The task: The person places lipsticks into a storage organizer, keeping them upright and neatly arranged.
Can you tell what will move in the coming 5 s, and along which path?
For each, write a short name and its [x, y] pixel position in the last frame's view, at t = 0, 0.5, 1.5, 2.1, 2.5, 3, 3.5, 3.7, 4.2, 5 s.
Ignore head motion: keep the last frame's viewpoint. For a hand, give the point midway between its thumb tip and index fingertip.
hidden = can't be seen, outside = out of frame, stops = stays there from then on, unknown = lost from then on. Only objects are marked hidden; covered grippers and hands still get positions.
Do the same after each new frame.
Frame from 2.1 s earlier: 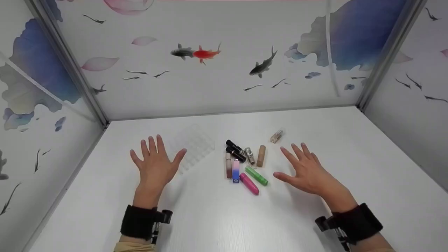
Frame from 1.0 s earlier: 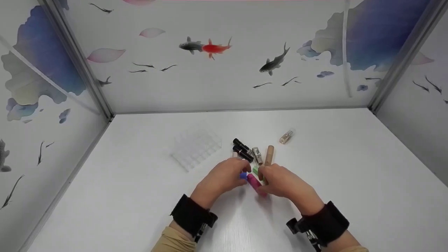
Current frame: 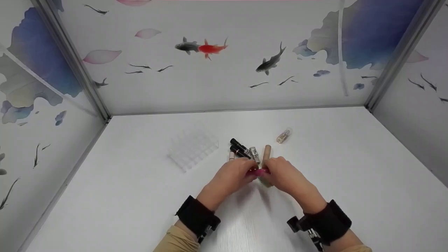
hot pink lipstick: [258, 172] [256, 146] [203, 137] [181, 135] [173, 133] [171, 131] [170, 135] [169, 135] [168, 138] [170, 140]
left hand: [260, 173] [257, 148] [209, 138] [187, 135] [180, 132] [177, 131] [176, 134] [174, 135] [174, 136] [200, 133]
right hand: [265, 170] [257, 148] [212, 143] [190, 146] [181, 143] [178, 143] [176, 146] [178, 147] [182, 145] [220, 143]

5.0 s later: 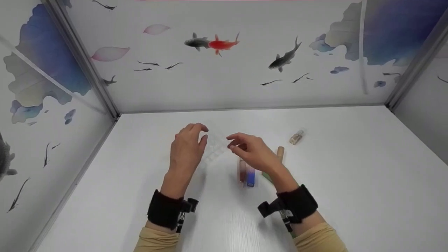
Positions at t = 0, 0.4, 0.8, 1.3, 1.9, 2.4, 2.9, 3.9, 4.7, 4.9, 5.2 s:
pink and blue gradient lipstick: [251, 176] [251, 176] [251, 176] [252, 175] [253, 175] [255, 176] [252, 162] [243, 146] [229, 135] [222, 132] [208, 130]
brown lip gloss with beige cap: [242, 170] [242, 170] [242, 170] [242, 170] [240, 160] [233, 163] hidden hidden [218, 163] stops
left hand: [210, 135] [236, 149] [253, 172] [256, 181] [257, 184] [259, 184] [257, 165] [253, 141] [237, 132] [229, 130] [216, 126]
right hand: [231, 145] [253, 163] [257, 167] [257, 169] [256, 173] [258, 173] [255, 165] [253, 140] [241, 136] [232, 135] [219, 133]

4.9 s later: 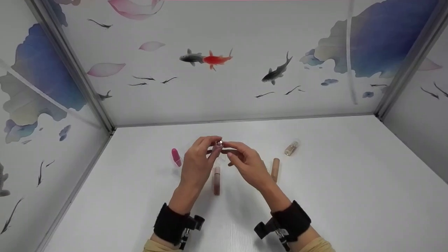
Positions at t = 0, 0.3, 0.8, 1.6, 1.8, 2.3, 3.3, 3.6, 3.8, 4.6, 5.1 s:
pink and blue gradient lipstick: [218, 148] [203, 144] [184, 143] [182, 146] [182, 146] [182, 150] [183, 154] stops
left hand: [225, 145] [211, 141] [192, 140] [186, 141] [186, 143] [185, 145] [189, 143] [200, 143] [211, 145] [224, 175] [224, 180]
right hand: [228, 149] [215, 147] [195, 148] [191, 153] [191, 154] [191, 156] [204, 147] [215, 147] [225, 148] [227, 164] [227, 168]

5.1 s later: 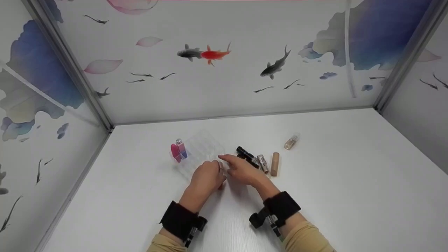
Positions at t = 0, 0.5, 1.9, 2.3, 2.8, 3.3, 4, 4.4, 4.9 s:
brown lip gloss with beige cap: [222, 176] [225, 172] [229, 144] [225, 141] [214, 140] [202, 138] [190, 135] [188, 137] [187, 141]
left hand: [224, 174] [226, 174] [231, 147] [230, 141] [220, 138] [207, 137] [194, 134] [193, 134] [192, 136]
right hand: [227, 163] [227, 167] [235, 138] [232, 137] [225, 138] [212, 141] [199, 141] [198, 144] [195, 148]

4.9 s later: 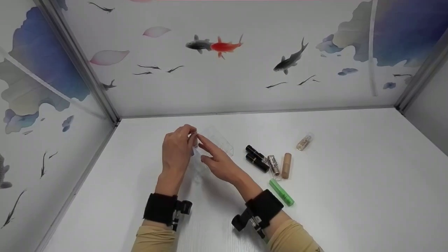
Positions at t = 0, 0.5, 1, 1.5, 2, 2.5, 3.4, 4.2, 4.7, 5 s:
green lip balm tube: [282, 193] [282, 193] [282, 193] [282, 193] [282, 193] [282, 193] [281, 192] [281, 187] [277, 162] [267, 150]
left hand: [199, 133] [197, 134] [198, 132] [210, 134] [241, 153] [263, 178] [280, 185] [279, 185] [276, 166] [268, 155]
right hand: [203, 146] [201, 148] [207, 143] [223, 139] [245, 155] [274, 178] [288, 195] [291, 190] [285, 165] [276, 149]

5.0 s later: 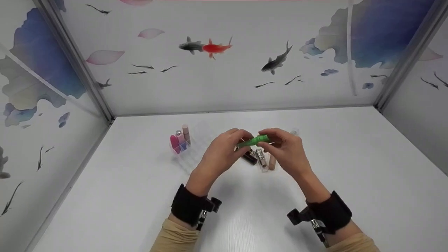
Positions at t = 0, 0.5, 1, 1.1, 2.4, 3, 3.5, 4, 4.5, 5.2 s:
green lip balm tube: [253, 141] [230, 128] [222, 124] [218, 124] [194, 126] [193, 128] [194, 130] [194, 132] [194, 132] hidden
left hand: [254, 145] [228, 127] [221, 118] [219, 118] [200, 122] [198, 123] [197, 124] [197, 125] [197, 125] [204, 123]
right hand: [261, 140] [241, 131] [229, 131] [226, 130] [202, 134] [201, 136] [200, 136] [199, 139] [200, 139] [209, 131]

